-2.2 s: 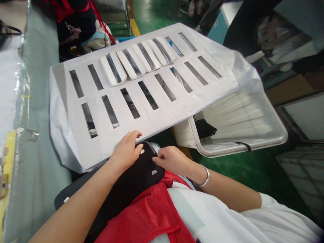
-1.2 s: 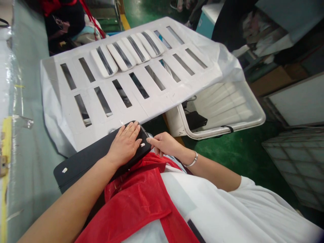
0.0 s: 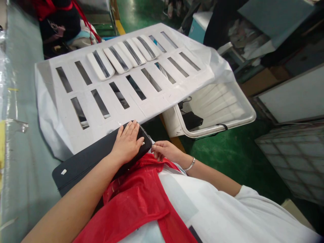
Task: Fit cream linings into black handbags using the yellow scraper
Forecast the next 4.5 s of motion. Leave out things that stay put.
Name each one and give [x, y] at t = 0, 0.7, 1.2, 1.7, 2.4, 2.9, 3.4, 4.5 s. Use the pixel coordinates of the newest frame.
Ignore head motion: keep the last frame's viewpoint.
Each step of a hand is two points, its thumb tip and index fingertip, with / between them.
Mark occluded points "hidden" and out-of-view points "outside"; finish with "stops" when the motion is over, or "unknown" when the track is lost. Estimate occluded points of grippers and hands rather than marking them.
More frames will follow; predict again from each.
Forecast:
black handbag: [100, 157] [103, 155] [105, 156] [103, 160] [108, 159] [113, 157] [92, 167] [85, 172]
left hand: [141, 138]/[139, 125] [146, 141]/[140, 124] [149, 141]/[141, 124] [124, 130]/[121, 121] [133, 125]/[136, 124] [125, 131]/[118, 118] [41, 195]/[55, 198] [60, 203]/[65, 212]
right hand: [150, 147]/[153, 153] [149, 146]/[152, 151] [151, 135]/[155, 141] [142, 137]/[149, 141] [143, 134]/[150, 139] [138, 133]/[146, 127] [62, 179]/[54, 166] [63, 186]/[51, 179]

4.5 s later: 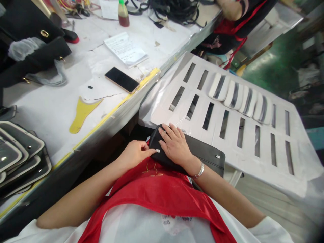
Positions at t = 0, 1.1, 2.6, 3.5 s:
left hand: [156, 150]/[148, 156] [167, 158]/[171, 144] [178, 135]/[178, 131] [169, 129]/[167, 126]
right hand: [161, 141]/[158, 129] [183, 162]/[184, 141] [192, 143]/[189, 135] [202, 145]/[204, 146]

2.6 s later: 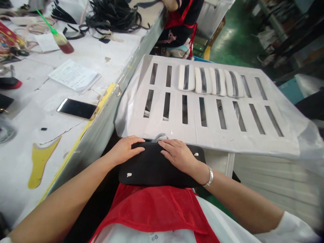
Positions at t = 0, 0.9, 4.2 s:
black handbag: [161, 164] [163, 164] [155, 152]
left hand: [144, 149]/[145, 143] [132, 147]/[134, 142] [242, 147]/[218, 143]
right hand: [162, 151]/[158, 143] [173, 150]/[180, 147] unknown

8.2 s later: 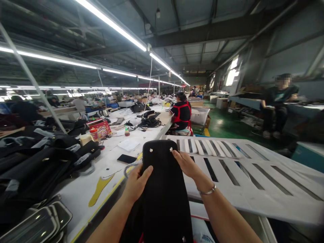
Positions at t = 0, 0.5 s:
right hand: [171, 150]/[178, 160] [174, 157]/[178, 165]

